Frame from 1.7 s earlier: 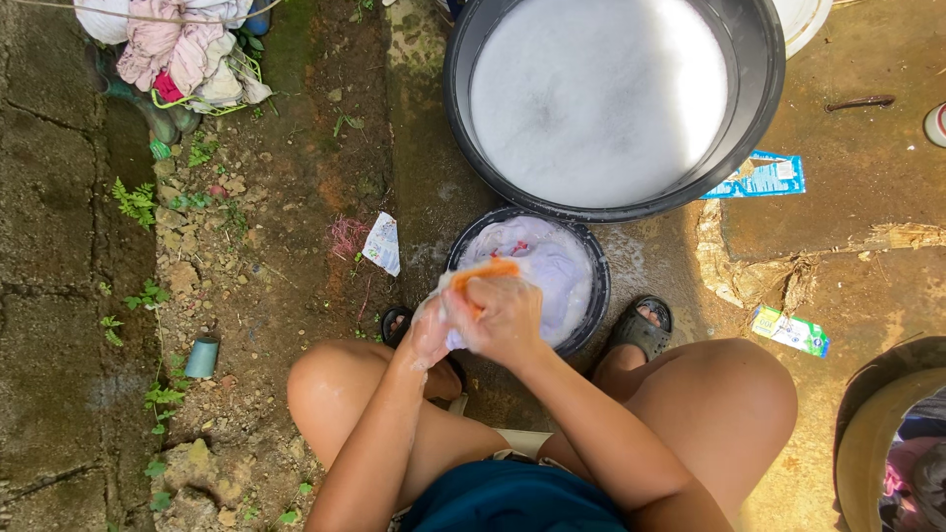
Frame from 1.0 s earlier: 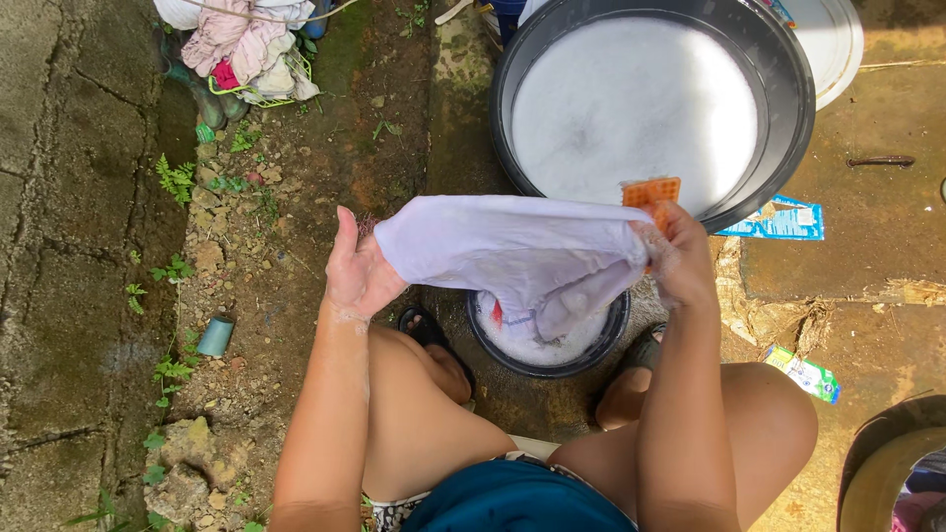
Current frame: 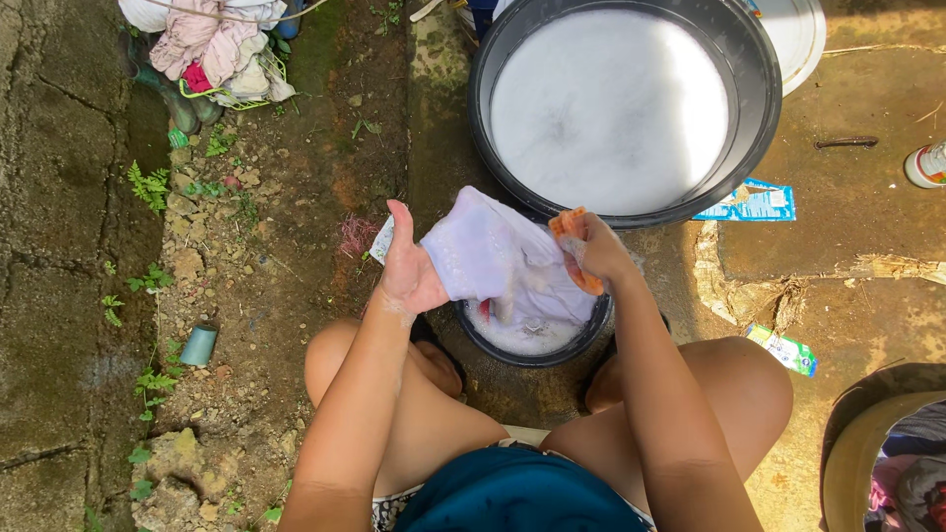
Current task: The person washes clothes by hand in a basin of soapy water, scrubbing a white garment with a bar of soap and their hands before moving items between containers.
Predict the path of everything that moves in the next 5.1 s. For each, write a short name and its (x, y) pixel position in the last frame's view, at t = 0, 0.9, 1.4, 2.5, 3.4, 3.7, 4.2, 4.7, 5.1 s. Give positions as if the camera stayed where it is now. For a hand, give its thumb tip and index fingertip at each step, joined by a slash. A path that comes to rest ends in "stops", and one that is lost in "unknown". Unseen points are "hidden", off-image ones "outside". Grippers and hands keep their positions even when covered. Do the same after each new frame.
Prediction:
white garment: (503, 263) (534, 273) (477, 258) (494, 269) (515, 279) (477, 244) (526, 282) (516, 245) (507, 230)
orange scrub brush: (575, 248) (567, 307) stops
left hand: (384, 202)/(487, 213) (520, 274)/(526, 272) (461, 274)/(475, 230) (356, 222)/(447, 218) (449, 225)/(522, 248) (370, 216)/(457, 201) (497, 251)/(516, 261) (334, 207)/(441, 203) (320, 216)/(393, 172)
right hand: (561, 237)/(568, 228) (530, 242)/(528, 256) (527, 269)/(546, 250) (614, 232)/(611, 249) (549, 303)/(541, 269) (527, 275)/(534, 255) (527, 252)/(526, 265) (688, 209)/(682, 233) (678, 179)/(664, 193)

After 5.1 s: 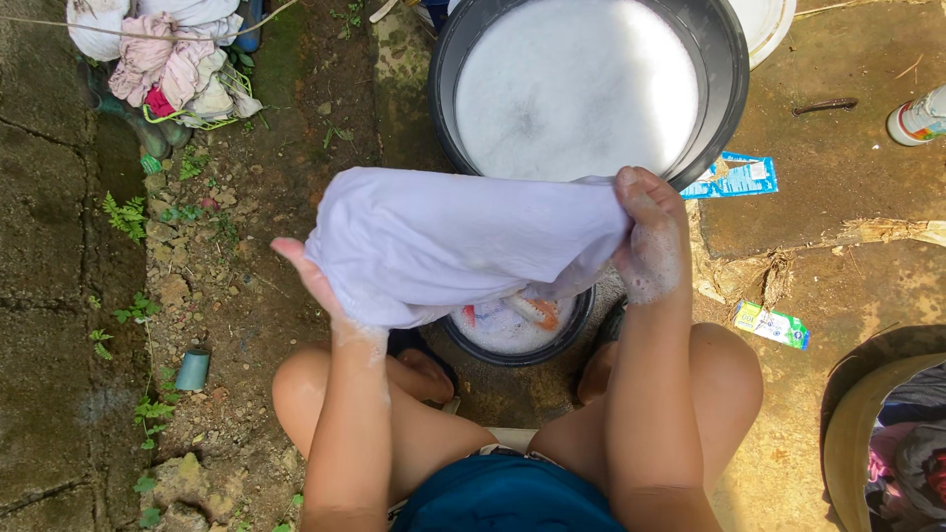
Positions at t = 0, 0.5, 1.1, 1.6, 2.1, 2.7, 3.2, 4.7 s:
white garment: (466, 241) (444, 254) (497, 267) (464, 279) (494, 291) (489, 311) (491, 292) (486, 298)
left hand: (272, 242)/(348, 189) (310, 239)/(425, 203) (482, 247)/(497, 254) (452, 265)/(461, 245) (490, 281)/(486, 292) (519, 335)/(513, 339) (511, 285)/(507, 278) (450, 239)/(517, 261)
right hand: (636, 176)/(623, 191) (532, 273)/(545, 256) (481, 278)/(481, 278) (523, 342)/(541, 318) (544, 321)/(556, 317) (543, 345)/(546, 340) (532, 307)/(522, 291) (506, 296)/(505, 253)

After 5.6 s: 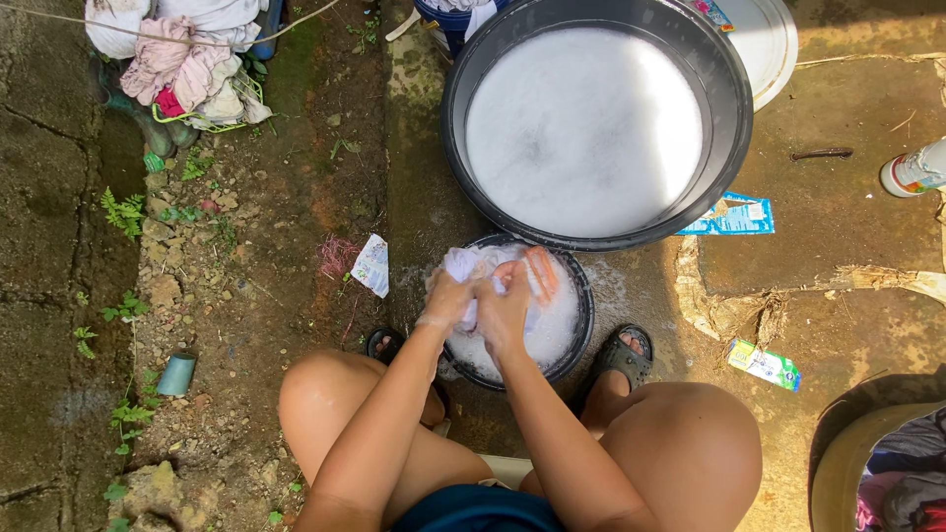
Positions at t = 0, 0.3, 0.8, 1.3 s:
white garment: (476, 281) (457, 290) (491, 308) (493, 300)
left hand: (483, 266)/(488, 270) (408, 252)/(433, 258) (496, 281)/(503, 291) (503, 308)/(499, 298)
right hand: (484, 283)/(495, 277) (490, 293)/(490, 278) (505, 250)/(504, 267) (469, 224)/(479, 241)

